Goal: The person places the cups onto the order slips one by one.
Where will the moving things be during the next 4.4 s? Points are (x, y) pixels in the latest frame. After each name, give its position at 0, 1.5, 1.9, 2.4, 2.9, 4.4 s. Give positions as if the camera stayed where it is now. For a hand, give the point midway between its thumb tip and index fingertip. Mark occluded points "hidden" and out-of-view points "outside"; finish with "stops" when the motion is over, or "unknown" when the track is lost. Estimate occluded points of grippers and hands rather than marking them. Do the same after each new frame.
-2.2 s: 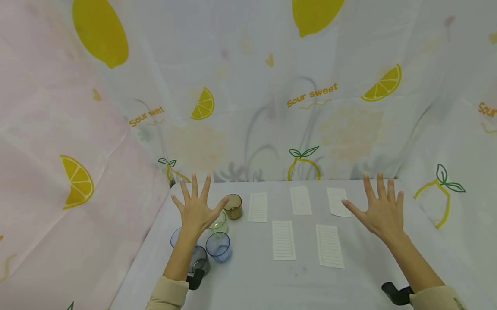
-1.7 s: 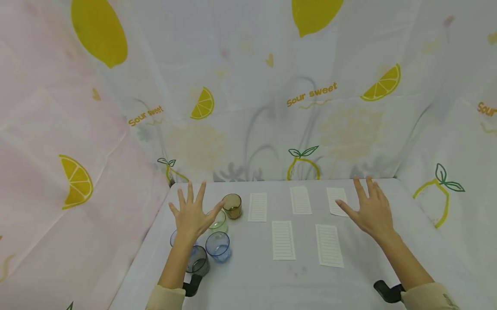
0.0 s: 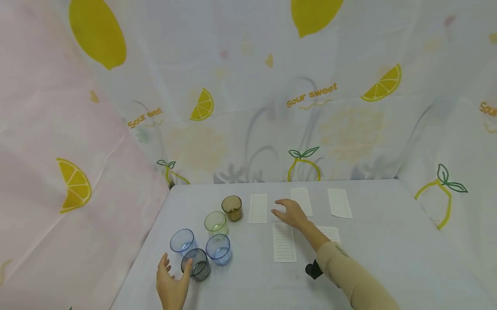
dark gray glass cup: (196, 264) (195, 264) (195, 264) (195, 264) (191, 261) (202, 238)
left hand: (172, 257) (187, 260) (187, 263) (188, 266) (184, 262) (194, 237)
right hand: (270, 208) (253, 217) (254, 219) stops

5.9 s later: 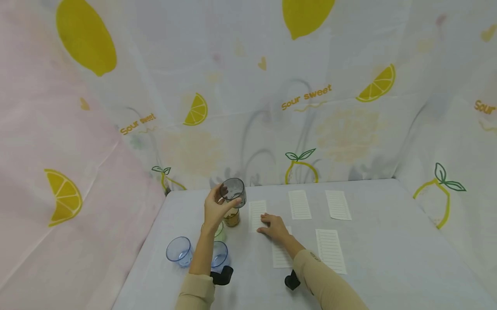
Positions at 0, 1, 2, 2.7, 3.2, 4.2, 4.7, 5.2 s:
dark gray glass cup: (234, 193) (248, 187) (255, 196) (254, 199) stops
left hand: (226, 191) (242, 185) (250, 194) (248, 197) (248, 200) (247, 197) (246, 198) (237, 203)

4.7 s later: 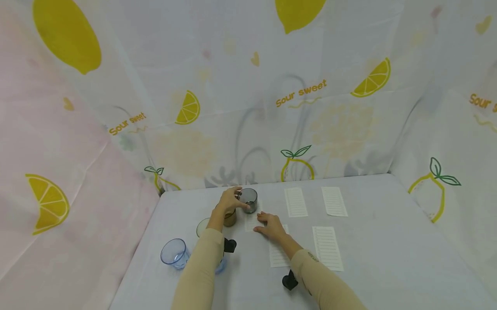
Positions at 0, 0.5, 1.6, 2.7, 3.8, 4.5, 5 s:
amber glass cup: (228, 215) (228, 215) (226, 210) (246, 201) (268, 201) (280, 192) (283, 194)
left hand: (242, 198) (233, 203) (220, 210) (239, 201) (262, 200) (276, 191) (278, 192)
right hand: (251, 224) (251, 224) (299, 211) (296, 215) (293, 219) stops

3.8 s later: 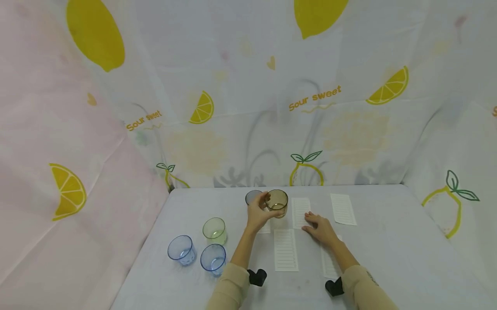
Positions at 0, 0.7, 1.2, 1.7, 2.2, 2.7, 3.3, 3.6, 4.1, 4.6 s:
amber glass cup: (277, 203) (289, 196) (292, 198) (294, 201) (296, 198) stops
left hand: (271, 202) (284, 195) (287, 196) (289, 199) (291, 195) (292, 195) (291, 193) (288, 198) (282, 204) (267, 212)

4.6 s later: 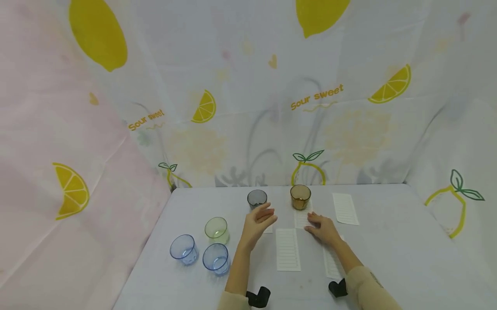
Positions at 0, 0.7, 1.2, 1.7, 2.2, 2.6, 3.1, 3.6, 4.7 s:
left hand: (269, 211) (220, 230) (195, 240) (188, 245) (191, 248) (181, 251) (158, 256) (170, 254) (174, 251)
right hand: (304, 223) (350, 216) (352, 221) (348, 227) (347, 230) (346, 228) stops

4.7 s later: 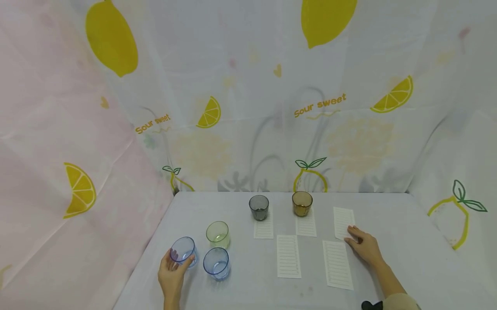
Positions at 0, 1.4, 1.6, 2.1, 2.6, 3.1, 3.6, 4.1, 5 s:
light blue glass cup: (184, 252) (195, 224) (201, 220) (224, 214) (242, 210) (256, 206) (270, 204) (283, 202) (302, 198)
left hand: (175, 253) (185, 226) (192, 221) (215, 215) (234, 210) (249, 206) (263, 203) (275, 200) (297, 196)

